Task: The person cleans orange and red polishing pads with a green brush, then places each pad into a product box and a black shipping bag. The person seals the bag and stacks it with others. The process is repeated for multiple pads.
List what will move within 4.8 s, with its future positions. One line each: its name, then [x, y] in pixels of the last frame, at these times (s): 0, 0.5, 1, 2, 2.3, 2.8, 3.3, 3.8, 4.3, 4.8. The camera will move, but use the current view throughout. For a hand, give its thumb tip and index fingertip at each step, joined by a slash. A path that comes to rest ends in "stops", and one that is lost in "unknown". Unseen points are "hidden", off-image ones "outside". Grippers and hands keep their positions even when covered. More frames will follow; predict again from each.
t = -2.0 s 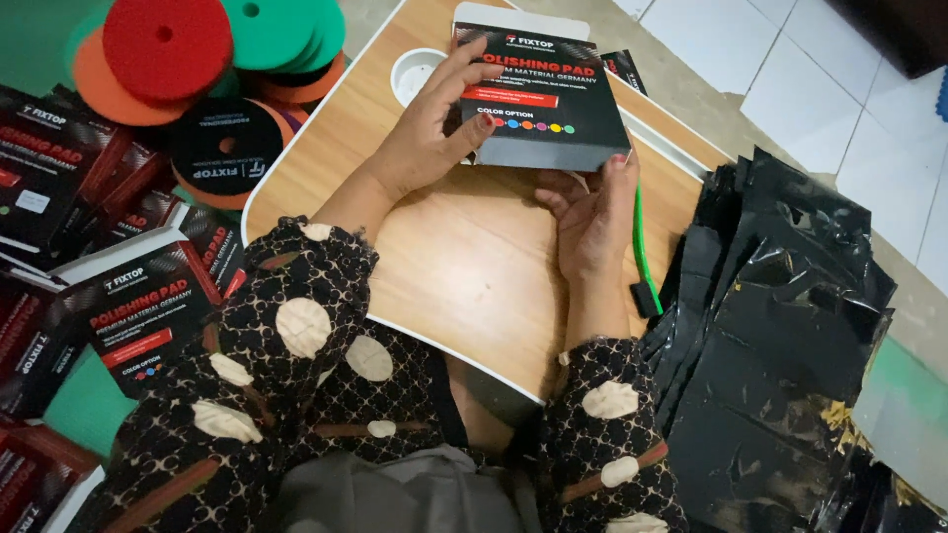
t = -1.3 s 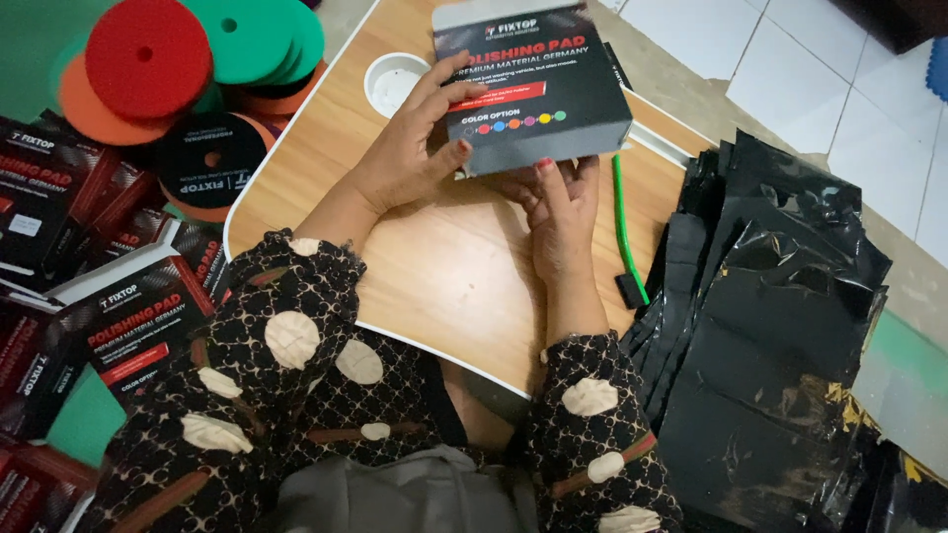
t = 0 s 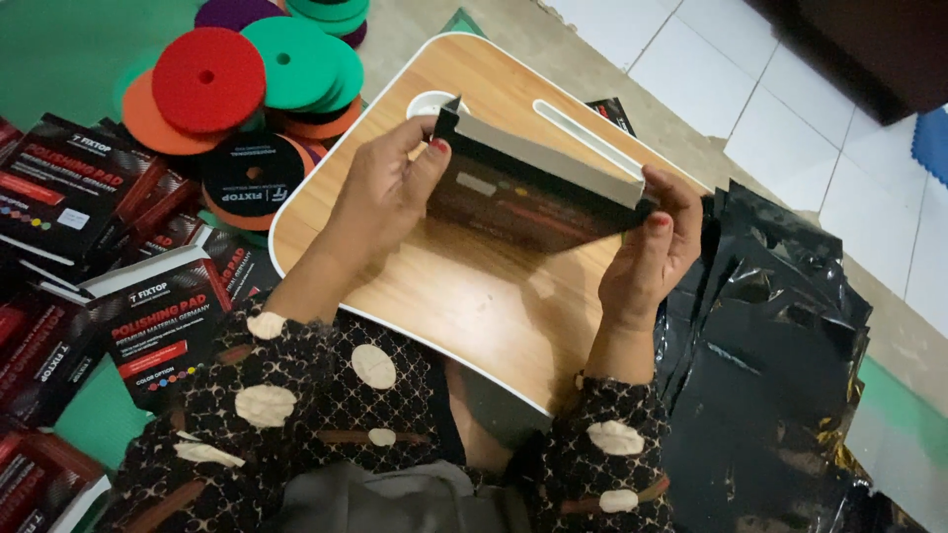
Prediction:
black polishing pad box: [536, 181] [531, 201] [517, 200] [520, 189] [520, 190] [527, 192] [539, 199] [539, 199] [535, 199] [529, 198]
left hand: [437, 143]/[452, 138] [461, 169]/[453, 133] [468, 175]/[459, 106] [491, 125]/[442, 101] [489, 127]/[464, 95] [498, 132]/[449, 105] [508, 138]/[462, 106] [503, 138]/[464, 105] [506, 135]/[466, 107] [488, 124]/[467, 75]
right hand: [675, 219]/[663, 174] [595, 189]/[590, 175] [596, 170]/[587, 182] [628, 166]/[610, 175] [617, 181]/[610, 170] [634, 182]/[627, 168] [643, 188]/[623, 164] [669, 202]/[665, 167] [666, 219]/[610, 199] [635, 200]/[588, 164]

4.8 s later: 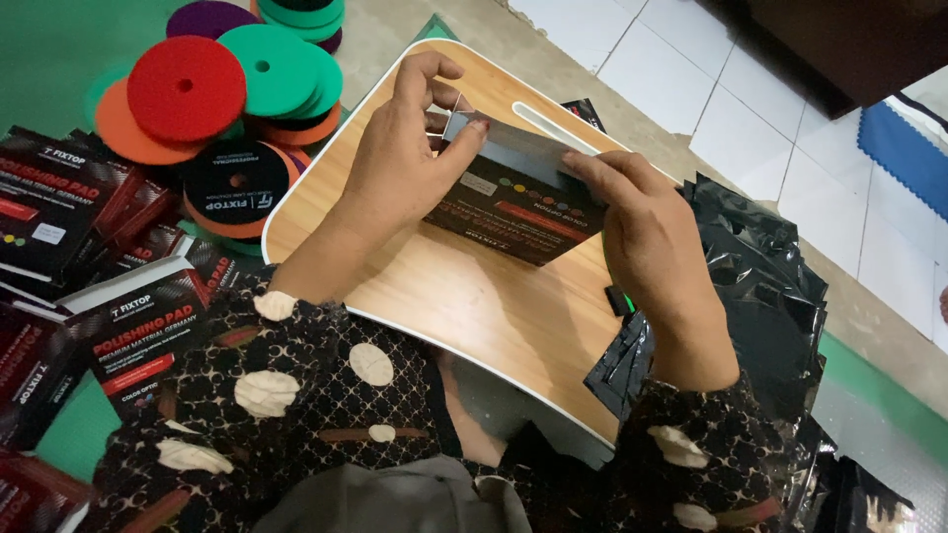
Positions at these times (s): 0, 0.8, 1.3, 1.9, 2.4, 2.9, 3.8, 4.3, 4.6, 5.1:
black polishing pad box: [518, 192] [526, 181] [531, 177] [530, 190] [526, 193] [518, 195] [505, 201] stops
left hand: [478, 125]/[456, 80] [476, 123]/[474, 123] [506, 122]/[493, 100] [605, 142]/[586, 136] [602, 137]/[585, 132] [588, 176]/[578, 156] [509, 156]/[508, 134] [502, 162]/[498, 157] [502, 155]/[501, 145] [466, 160]/[466, 122]
right hand: [614, 190]/[571, 159] [633, 180]/[576, 129] [640, 164]/[666, 142] [629, 189]/[650, 167] [614, 196]/[632, 169] [620, 195]/[609, 186] [584, 184]/[581, 158] [568, 183]/[558, 173] [571, 178]/[568, 169] [580, 176]/[569, 172]

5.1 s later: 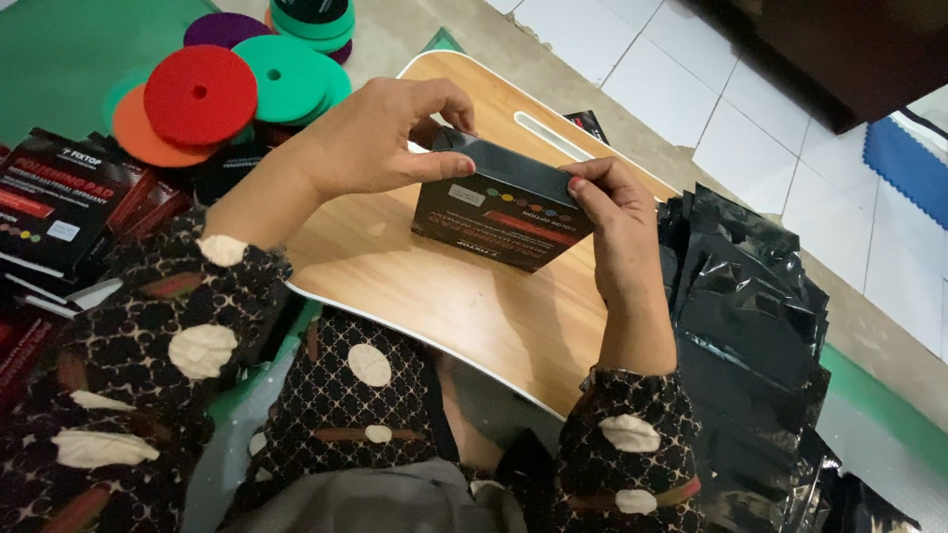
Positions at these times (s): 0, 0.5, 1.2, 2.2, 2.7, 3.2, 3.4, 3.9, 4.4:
black polishing pad box: [504, 201] [506, 204] [504, 176] [491, 184] [495, 201] stops
red foam polishing pad: [200, 93] [200, 93] [200, 93] [200, 93] [200, 93] [218, 100] [226, 94] [374, 33] [538, 127]
green brush with black bristles: [621, 288] [621, 288] [621, 288] [621, 288] [621, 288] [621, 288] [621, 288] [604, 202] [625, 180]
left hand: [467, 166]/[468, 129] [458, 175]/[451, 147] [465, 134]/[444, 62] [399, 119]/[392, 98] [187, 107]/[157, 94] [214, 114]/[154, 102] [214, 100]/[175, 80] [328, 18]/[330, 9] [498, 90]/[522, 99]
right hand: [578, 183]/[568, 179] [588, 179]/[567, 184] [548, 214]/[592, 159] [543, 206]/[556, 180] [235, 162]/[215, 139] [236, 169]/[225, 145] [244, 157]/[223, 138] [583, 194]/[599, 181] [627, 193]/[624, 179]

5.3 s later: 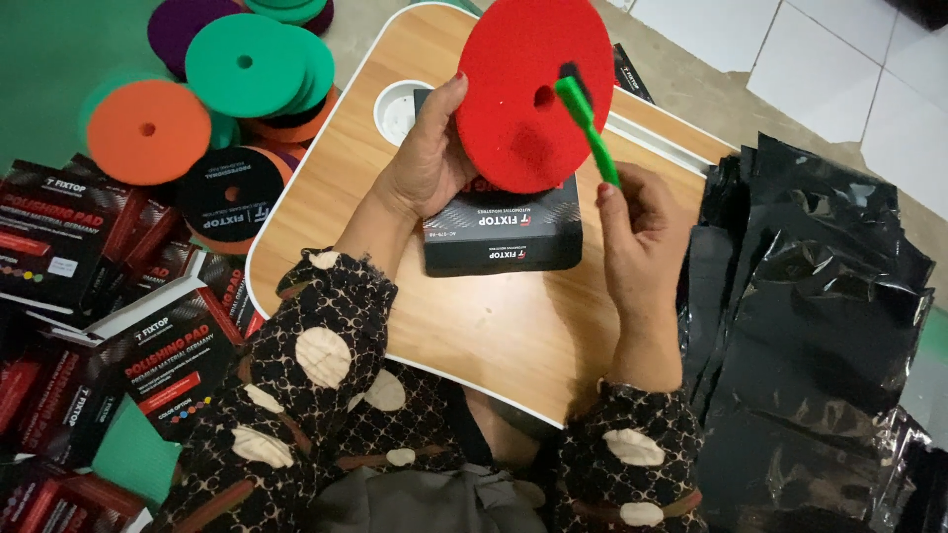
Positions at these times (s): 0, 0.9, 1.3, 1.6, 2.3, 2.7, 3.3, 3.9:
red foam polishing pad: [536, 95] [541, 99] [535, 94] [543, 103] [524, 83] [523, 87] [557, 144] [585, 117]
green brush with black bristles: [591, 133] [523, 158] [532, 155] [611, 122] [517, 184] [546, 167] [587, 133] [693, 122]
left hand: [462, 79]/[508, 64] [459, 69]/[520, 61] [449, 64]/[506, 61] [462, 73]/[522, 62] [432, 57]/[497, 39] [427, 60]/[486, 45] [494, 97]/[546, 101] [588, 210]/[615, 149]
right hand: [607, 187]/[605, 176] [557, 203]/[547, 185] [565, 202]/[560, 187] [618, 182]/[620, 160] [556, 219]/[545, 202] [590, 206]/[589, 193] [610, 187]/[613, 175] [651, 194]/[651, 161]

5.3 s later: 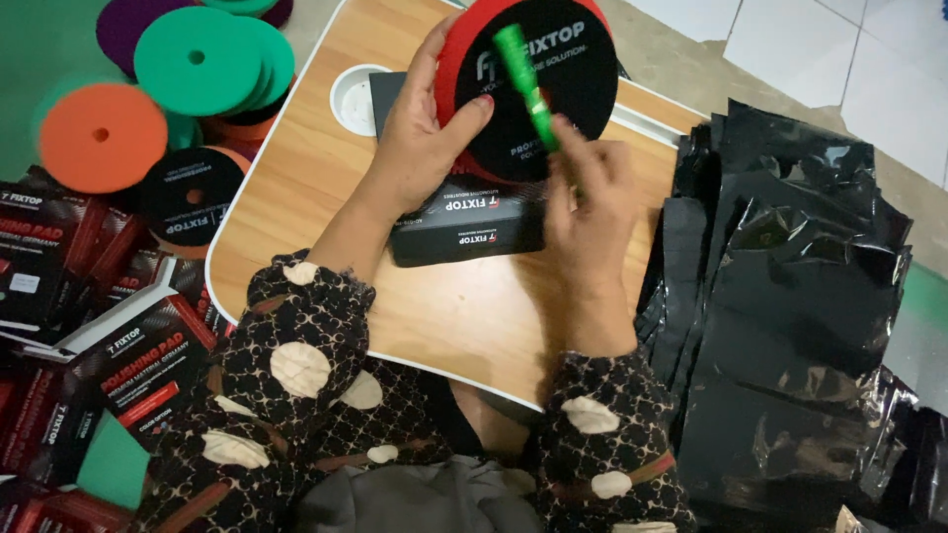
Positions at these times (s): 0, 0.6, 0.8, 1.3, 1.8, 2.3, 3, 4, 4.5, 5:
black polishing pad box: [464, 192] [464, 192] [464, 192] [464, 192] [464, 192] [464, 192] [477, 193] [518, 313] [475, 375] [474, 348]
red foam polishing pad: [529, 86] [491, 48] [482, 42] [479, 46] [522, 94] [599, 92] [604, 96] [681, 69] [672, 167] [570, 159]
green brush with black bristles: [533, 101] [620, 98] [504, 138] [610, 136] hidden hidden hidden hidden [621, 307] [621, 307]
left hand: [489, 100]/[457, 18] [448, 61]/outside [432, 56]/outside [426, 53]/outside [472, 87]/[444, 8] [448, 213]/[446, 100] [415, 300]/[431, 218] [373, 190]/[382, 149] [358, 169]/[362, 125] [442, 176]/[442, 162]
right hand: [558, 161]/[558, 122] [619, 147]/[628, 113] [532, 175]/[522, 146] [616, 172]/[614, 153] [582, 161]/[611, 111] [614, 148]/[650, 122] [625, 144]/[650, 131] [687, 176]/[703, 126] [709, 291]/[869, 188] [640, 262]/[776, 209]

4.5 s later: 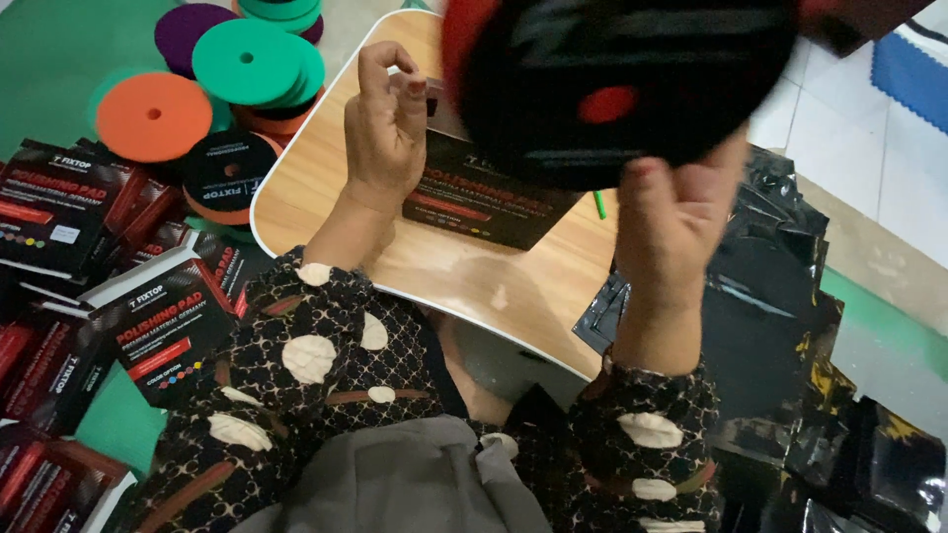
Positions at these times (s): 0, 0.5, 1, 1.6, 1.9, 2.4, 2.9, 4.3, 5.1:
black polishing pad box: [492, 181] [491, 180] [478, 190] [481, 188] [486, 190] [499, 191] [486, 191] [504, 130] [521, 127]
red foam polishing pad: [615, 81] [552, 51] [523, 88] [558, 75] [572, 67] [566, 80] [528, 104] [522, 103] [529, 119]
left hand: [412, 86]/[409, 72] [462, 115]/[464, 101] [458, 118]/[449, 71] [435, 94]/[446, 79] [439, 99]/[460, 57] [449, 105]/[475, 56] [445, 105]/[473, 56] [447, 121]/[438, 77] [460, 123]/[460, 102]
right hand: [641, 168]/[723, 87] [593, 124]/[658, 67] [582, 153]/[629, 85] [618, 126]/[677, 28] [631, 115]/[694, 8] [639, 119]/[658, 4] [597, 147]/[590, 67] [567, 137]/[604, 104] [609, 156]/[664, 118]

